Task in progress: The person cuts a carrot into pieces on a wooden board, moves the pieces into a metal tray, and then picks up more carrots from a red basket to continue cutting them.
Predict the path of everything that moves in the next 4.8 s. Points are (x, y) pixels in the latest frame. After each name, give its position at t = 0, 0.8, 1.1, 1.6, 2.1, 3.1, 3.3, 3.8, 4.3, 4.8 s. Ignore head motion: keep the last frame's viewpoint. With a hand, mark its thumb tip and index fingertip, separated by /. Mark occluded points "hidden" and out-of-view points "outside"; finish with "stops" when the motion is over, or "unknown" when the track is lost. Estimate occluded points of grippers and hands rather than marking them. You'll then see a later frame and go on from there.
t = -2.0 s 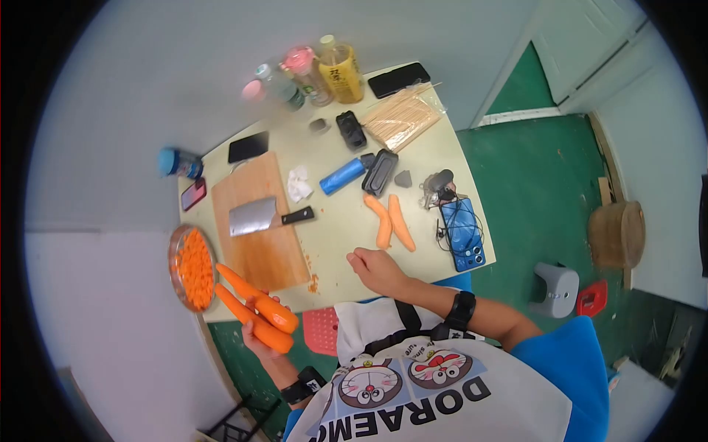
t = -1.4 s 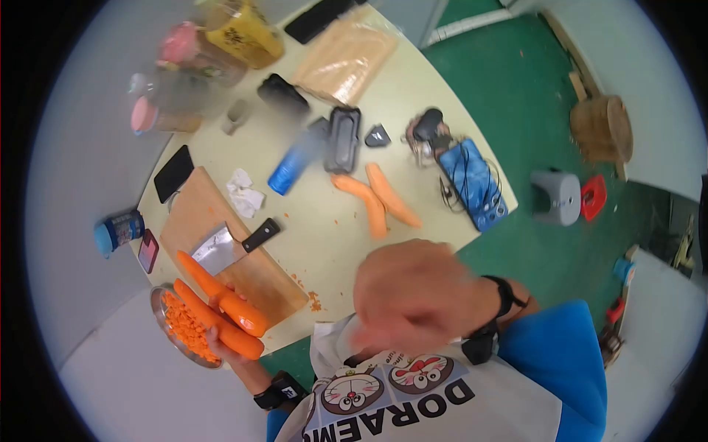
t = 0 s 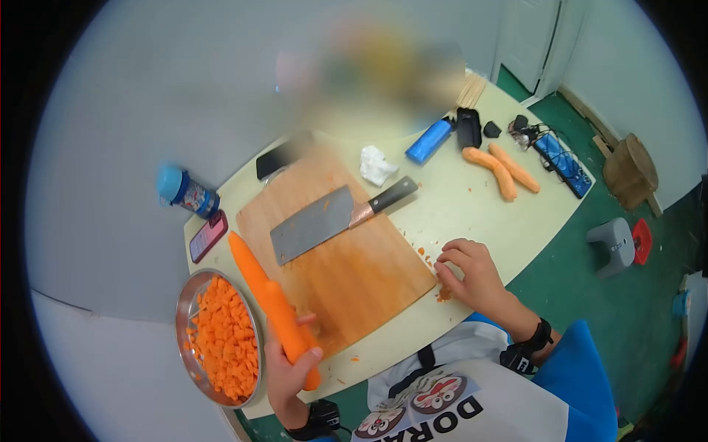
long thick peeled carrot: (265, 293) (353, 260) (331, 279) (332, 284) (332, 281) (294, 222) (292, 217) stops
shorter peeled carrot: hidden (366, 293) (365, 308) (367, 316) (357, 304) (304, 234) (306, 224) (302, 238) (336, 294) (328, 298)
steel cleaver with black handle: (332, 218) (332, 218) (332, 218) (332, 218) (323, 221) (452, 177) (445, 186) (410, 217) (393, 231) (373, 252)
left hand: (315, 350)/(307, 321) (372, 320)/(345, 291) (365, 335)/(334, 306) (351, 337)/(338, 318) (350, 326)/(333, 311) (306, 257)/(288, 244) (305, 249)/(290, 239) (304, 260)/(285, 250) (341, 324)/(315, 304) (331, 330)/(310, 309)
right hand: (441, 269)/(445, 265) (471, 254)/(474, 250) (471, 253)/(473, 250) (441, 239)/(444, 235) (373, 220)/(350, 204) (498, 225)/(489, 210) (493, 237)/(483, 224) (458, 261)/(452, 251) (439, 279)/(433, 264) (418, 288)/(414, 265)

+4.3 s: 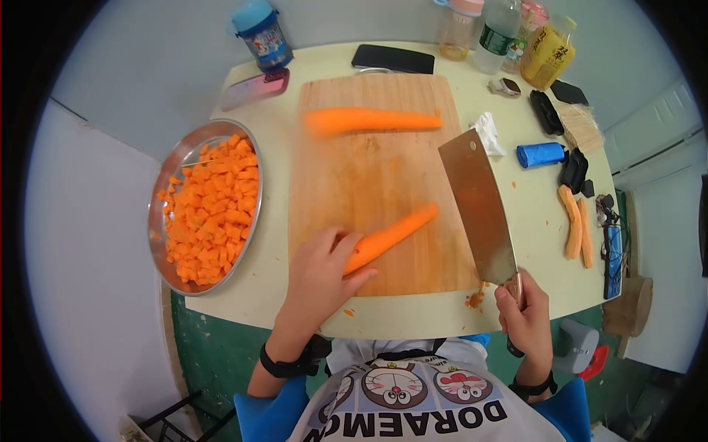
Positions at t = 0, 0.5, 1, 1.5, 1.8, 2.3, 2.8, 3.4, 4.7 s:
shorter peeled carrot: (385, 239) (372, 237) (374, 253) (387, 249) (386, 251) (387, 241) (379, 246) stops
steel cleaver with black handle: (485, 215) (453, 221) (457, 220) (471, 224) (451, 234) (404, 247) (431, 230) (422, 235) (418, 233)
left hand: (367, 273)/(355, 236) (351, 272)/(342, 236) (349, 283)/(345, 248) (375, 274)/(368, 243) (376, 272)/(369, 244) (378, 266)/(363, 238) (370, 269)/(357, 244) stops
right hand: (498, 292)/(497, 272) (477, 289)/(484, 263) (490, 279)/(488, 259) (511, 288)/(502, 270) (500, 295)/(491, 277) (466, 309)/(457, 284) (474, 296)/(466, 271) (473, 299)/(464, 272) (459, 309)/(454, 277)

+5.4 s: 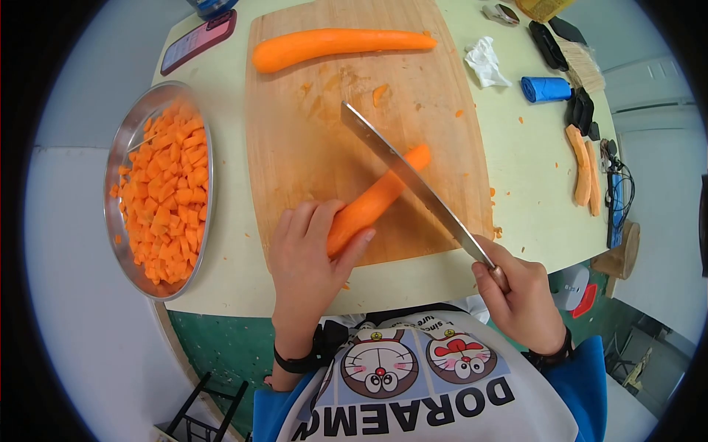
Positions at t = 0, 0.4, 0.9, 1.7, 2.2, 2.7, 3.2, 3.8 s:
shorter peeled carrot: (375, 200) (375, 201) (377, 200) (375, 192) (366, 206) (328, 166) (357, 91) (339, 95)
steel cleaver with black handle: (420, 188) (415, 189) (409, 189) (402, 174) (406, 186) (574, 130) (562, 183) (557, 183)
short carrot tip piece: hidden hidden hidden hidden (416, 127) (416, 127) (416, 127) (384, 199)
left hand: (365, 231)/(341, 208) (362, 231)/(339, 208) (362, 236)/(342, 201) (361, 231)/(342, 200) (371, 233)/(352, 204) (332, 209)/(304, 179) (403, 107)/(389, 71) (388, 214)/(387, 182)
right hand: (481, 274)/(473, 238) (478, 274)/(470, 239) (473, 277)/(466, 240) (468, 245)/(459, 225) (458, 235)/(455, 227) (570, 247)/(565, 238) (576, 256)/(576, 237) (573, 259)/(572, 239)

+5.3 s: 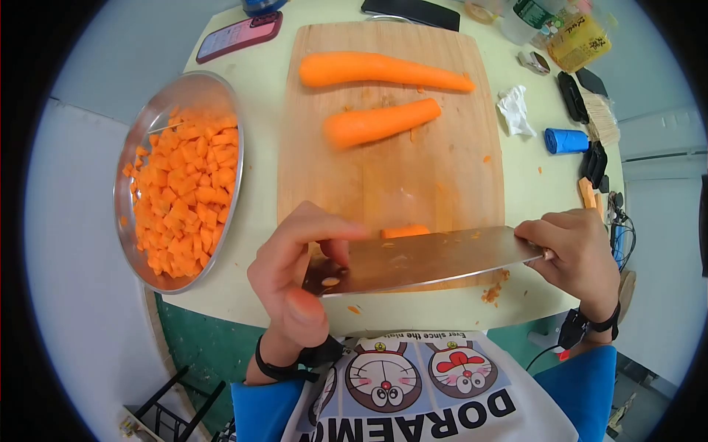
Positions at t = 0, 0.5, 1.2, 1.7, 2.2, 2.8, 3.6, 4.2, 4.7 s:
steel cleaver with black handle: (429, 257) (431, 257) (430, 251) (431, 249) (430, 246) (434, 245) (430, 242) (419, 231) (463, 205)
left hand: (305, 303)/(350, 216) (370, 268)/(373, 251) (376, 247)/(384, 253) (372, 236)/(385, 249) (379, 230)/(385, 244) (379, 230)/(386, 246) (360, 226)/(377, 244) (349, 209)/(369, 231) (385, 266)/(353, 225)
right hand: (523, 253)/(528, 241) (515, 252)/(520, 242) (513, 242)/(518, 232) (510, 241)/(518, 232) (513, 238)/(518, 228) (517, 240)/(520, 229) (517, 243)/(520, 234) (500, 241)/(506, 228) (539, 234)/(546, 218)

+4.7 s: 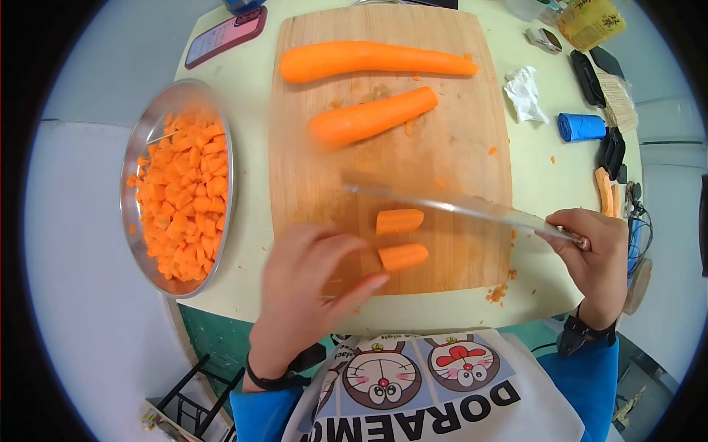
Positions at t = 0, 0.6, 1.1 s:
steel cleaver with black handle: (462, 207) (485, 210) (476, 170)
small halved carrot piece: (403, 256) (420, 274) (394, 270)
left hand: (370, 281)/(336, 240) (405, 276)/(394, 261) (394, 285)/(365, 255)
right hand: (546, 240)/(555, 224) (560, 247)/(573, 241) (542, 220)/(550, 220)

